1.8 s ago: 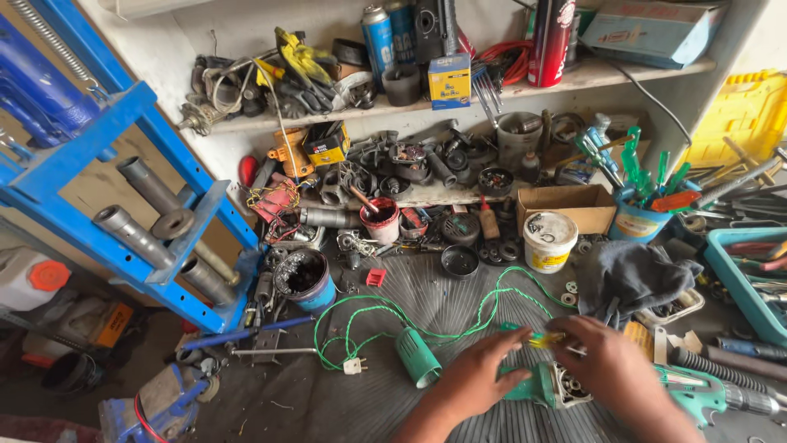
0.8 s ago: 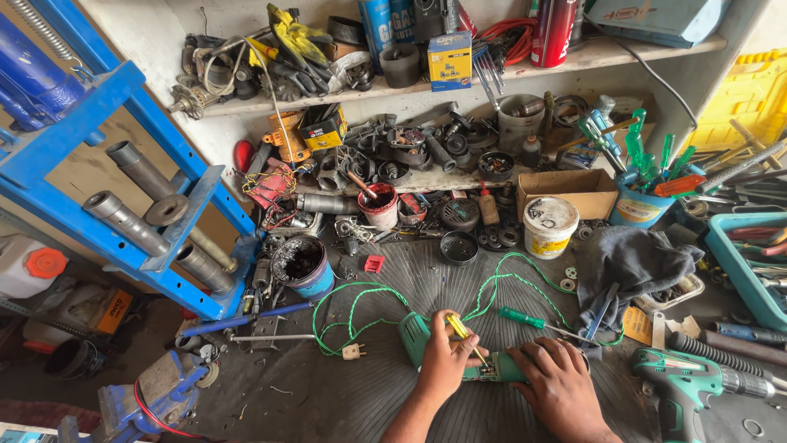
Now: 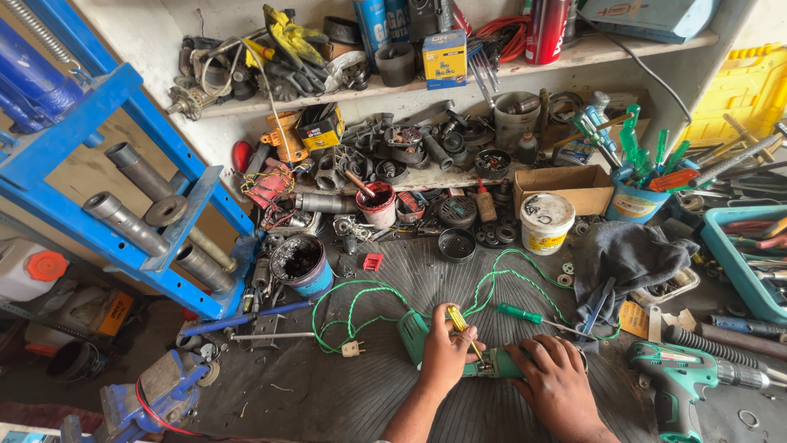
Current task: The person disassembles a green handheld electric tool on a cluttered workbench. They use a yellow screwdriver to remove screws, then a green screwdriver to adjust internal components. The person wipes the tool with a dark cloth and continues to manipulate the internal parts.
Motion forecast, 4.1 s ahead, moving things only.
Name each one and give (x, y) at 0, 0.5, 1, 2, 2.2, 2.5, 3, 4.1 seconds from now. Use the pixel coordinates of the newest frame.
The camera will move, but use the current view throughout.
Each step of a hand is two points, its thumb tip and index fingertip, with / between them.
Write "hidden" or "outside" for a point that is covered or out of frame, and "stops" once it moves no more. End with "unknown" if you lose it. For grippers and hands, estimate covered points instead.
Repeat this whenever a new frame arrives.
small yellow screwdriver: (461, 325) (468, 324) (465, 329) (460, 388) (460, 383) (467, 382) (474, 365) (481, 300)
left hand: (473, 328)/(460, 308) (477, 327)/(470, 307) (474, 334)/(467, 312) (471, 385)/(471, 368) (467, 382)/(469, 365) (456, 382)/(468, 365) (473, 385)/(483, 381) (479, 331)/(476, 326)

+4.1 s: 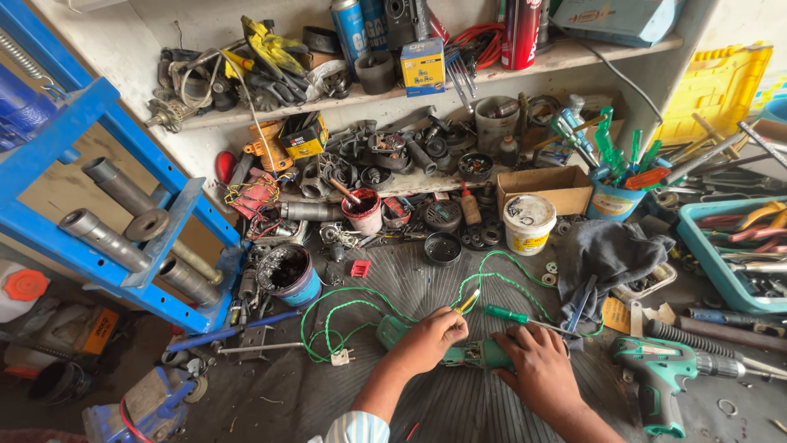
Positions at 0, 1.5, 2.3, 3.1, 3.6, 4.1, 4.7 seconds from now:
small yellow screwdriver: (469, 303) (462, 345) (462, 358) (463, 369) (464, 375) (473, 376) (482, 335)
left hand: (468, 333)/(465, 329) (454, 353)/(459, 340) (462, 359)/(455, 353) (471, 367)/(458, 359) (466, 379)/(468, 366) (466, 372)/(474, 362) (471, 338)/(472, 329)
right hand: (498, 374)/(492, 329) (504, 381)/(499, 341) (508, 384)/(493, 346) stops

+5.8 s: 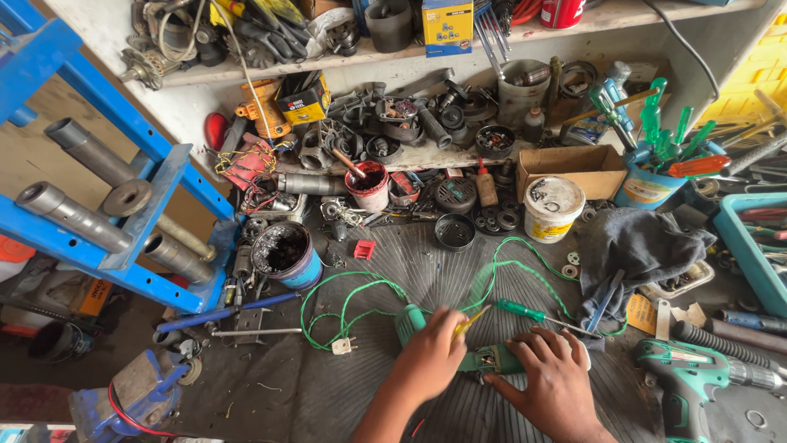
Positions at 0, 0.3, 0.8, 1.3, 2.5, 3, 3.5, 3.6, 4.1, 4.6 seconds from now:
small yellow screwdriver: (467, 324) (471, 372) (483, 365) (473, 367) (474, 364) (483, 361) (481, 362) stops
left hand: (462, 339)/(462, 322) (473, 380)/(473, 365) (480, 368)/(472, 371) (478, 371)/(476, 362) (474, 370)/(471, 359) (480, 366)/(477, 361) (480, 371)/(473, 367) (478, 373)/(473, 366) (480, 373)/(475, 362) (479, 381)/(477, 361)

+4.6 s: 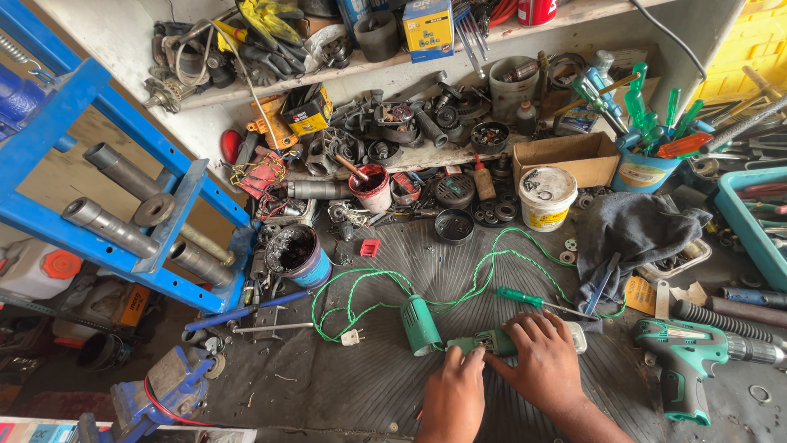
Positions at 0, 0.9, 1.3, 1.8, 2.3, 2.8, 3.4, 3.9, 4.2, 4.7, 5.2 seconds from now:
green angle grinder: (500, 342) (492, 346) (488, 347) (512, 342) (512, 342) (512, 342) (515, 339) (486, 357) (469, 355) (467, 353) (467, 347)
green cylindrical grinder cover: (421, 325) (421, 325) (421, 325) (421, 325) (421, 325) (421, 325) (421, 325) (396, 310) (384, 310) (373, 301) (373, 301)
small yellow screwdriver: (480, 351) (465, 360) (453, 364) (432, 389) (444, 390) (442, 381) (451, 385) (454, 397) stops
green-handled screwdriver: (523, 297) (523, 297) (523, 297) (523, 297) (523, 297) (523, 297) (523, 297) (523, 297) (523, 297) (518, 289) (581, 413)
left hand: (483, 367)/(480, 348) (480, 376)/(483, 341) (479, 374)/(478, 347) (475, 384)/(471, 372) (489, 394)/(484, 383) (482, 379)/(477, 373) (471, 372)/(473, 357) (475, 377)/(474, 330) (454, 371)/(452, 335) (517, 379)/(487, 312) (511, 378)/(499, 334)
right hand: (491, 356)/(507, 326) (499, 342)/(498, 334) (500, 343)/(502, 332) (496, 315)/(495, 301) (470, 231)/(469, 224) (461, 218)/(452, 212) (573, 324)/(580, 312) (536, 354)/(542, 351) (550, 339)/(553, 332) (517, 298)/(514, 277) (561, 407)/(557, 400)

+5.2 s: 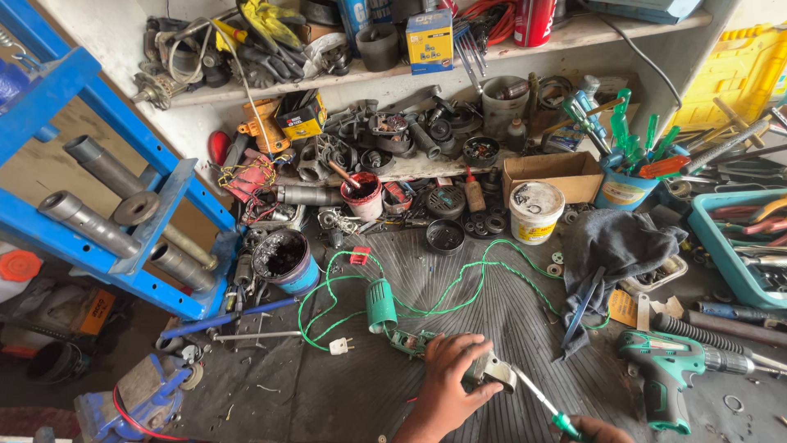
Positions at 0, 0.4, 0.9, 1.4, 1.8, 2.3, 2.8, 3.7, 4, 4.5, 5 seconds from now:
green angle grinder: (461, 356) (457, 351) (456, 352) (457, 354) (458, 353) (457, 351) (457, 352) (449, 336) stops
green-handled screwdriver: (566, 425) (552, 423) (554, 430) (560, 434) (570, 420) (533, 319) stops
long orange-handled screwdriver: (664, 167) (664, 167) (664, 167) (664, 167) (664, 167) (664, 167) (648, 157) (555, 416) stops
left hand: (500, 388)/(489, 344) (495, 383)/(491, 368) (498, 393)/(495, 383) (501, 396)/(495, 386) (481, 393)/(472, 389) (484, 392)/(476, 370) (500, 387)/(489, 328) (477, 371)/(459, 304) (472, 370)/(457, 303) (470, 374)/(455, 304) (462, 381)/(462, 321)
right hand: (546, 418)/(541, 412) (534, 413)/(533, 410) (536, 421)/(541, 411) (543, 427)/(558, 429) (556, 428)/(549, 403) (614, 218)/(628, 193) (669, 147)/(674, 149) (566, 406)/(561, 408) (562, 409)/(559, 411) (559, 411)/(559, 413) (559, 418)/(559, 422)

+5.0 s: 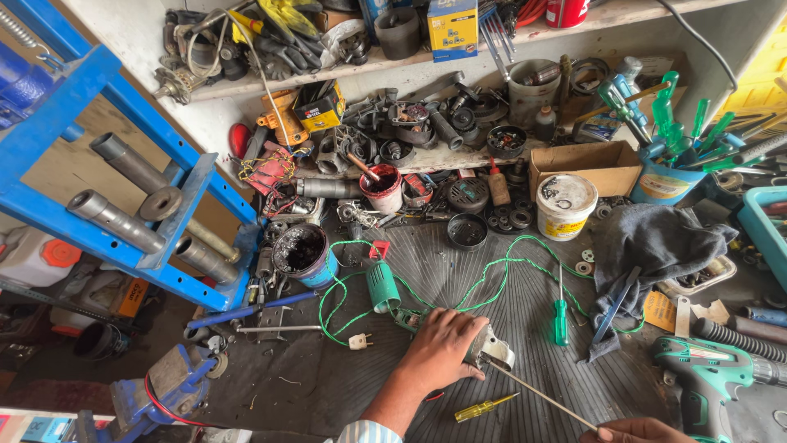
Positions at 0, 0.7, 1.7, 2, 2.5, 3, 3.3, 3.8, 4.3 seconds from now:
green angle grinder: (471, 340) (470, 341) (471, 340) (471, 339) (471, 340) (480, 341) (523, 317) (532, 315) (534, 321)
green cylindrical grinder cover: (382, 287) (382, 287) (382, 287) (382, 287) (382, 287) (382, 287) (435, 333) (452, 336) (452, 336)
green-handled screwdriver: (559, 320) (559, 320) (559, 320) (559, 320) (559, 320) (565, 320) (694, 285) (660, 329) (641, 335)
long orange-handled screwdriver: (578, 417) (587, 410) (722, 340) outside (718, 150) stops
left hand: (482, 381)/(484, 320) (483, 381)/(484, 319) (482, 379)/(482, 319) (483, 378)/(482, 318) (485, 378)/(483, 317) (492, 375)/(497, 318) (552, 346)/(518, 290) (558, 335)/(522, 293) (558, 337)/(534, 295)
right hand: (584, 421)/(584, 424) (602, 422)/(593, 428) (695, 357)/(682, 329) (785, 191)/(774, 176) (722, 143)/(744, 113) (579, 341)/(555, 321) (687, 292)/(674, 290) (685, 319)/(643, 341) (667, 320)/(635, 343)

